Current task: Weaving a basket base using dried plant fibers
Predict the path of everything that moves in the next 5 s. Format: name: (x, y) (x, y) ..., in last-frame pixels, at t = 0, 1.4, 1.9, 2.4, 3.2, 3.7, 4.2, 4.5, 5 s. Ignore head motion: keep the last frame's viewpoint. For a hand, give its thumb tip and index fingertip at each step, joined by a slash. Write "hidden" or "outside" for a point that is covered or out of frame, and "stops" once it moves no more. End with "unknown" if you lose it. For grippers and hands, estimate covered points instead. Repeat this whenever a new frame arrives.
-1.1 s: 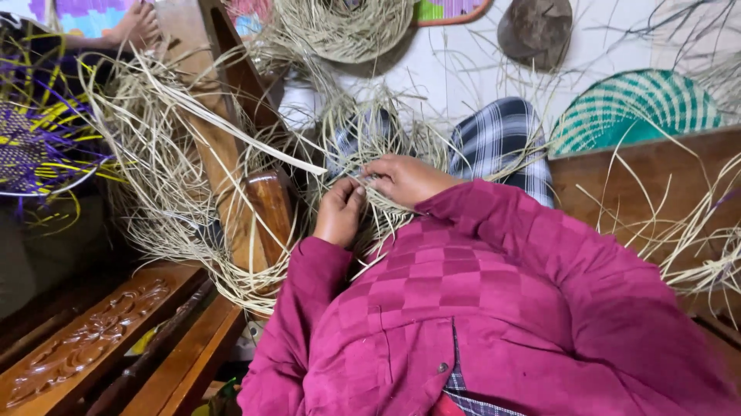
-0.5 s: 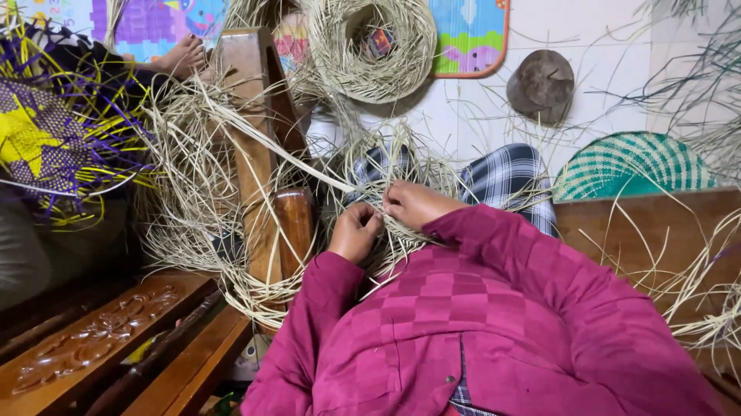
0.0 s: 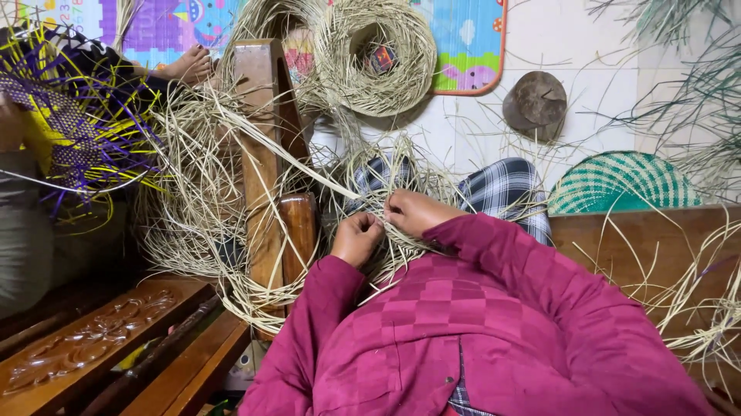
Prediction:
straw basket base with loose fiber ends: (394, 237) (393, 246) (401, 236) (399, 237) (402, 240) (400, 245) (399, 240) (400, 240) (412, 233)
right hand: (389, 222)/(396, 220) (399, 239)/(399, 237) (407, 217)/(404, 218) (402, 228)/(405, 232) (390, 221)/(392, 222) (393, 238)/(394, 234) (400, 234)/(422, 240) (398, 232)/(403, 233) (401, 195)/(393, 190)

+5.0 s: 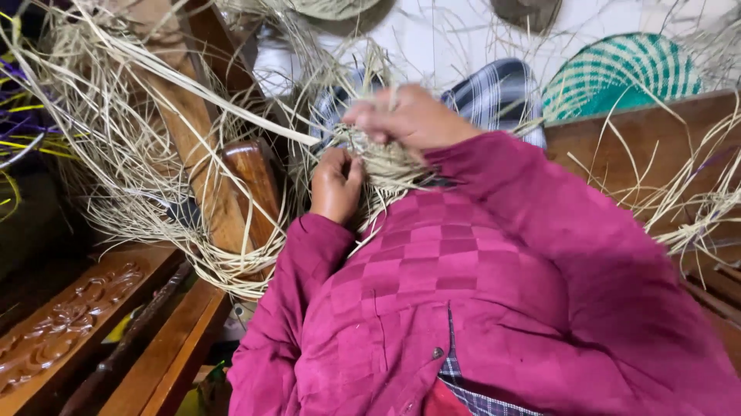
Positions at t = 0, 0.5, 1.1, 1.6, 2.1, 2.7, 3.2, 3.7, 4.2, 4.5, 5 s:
straw basket base with loose fiber ends: (386, 164) (384, 149) (380, 159) (381, 155) (381, 149) (388, 146) (392, 151) (387, 152) stops
left hand: (359, 160)/(356, 167) (356, 154)/(358, 162) (357, 152)/(358, 154) (357, 154)/(359, 151) (367, 150)/(364, 155) (379, 139)/(365, 139) (377, 137)/(371, 141) (369, 142)/(362, 140) (368, 148)/(360, 143) (369, 148)/(362, 143) (370, 147)/(366, 140)

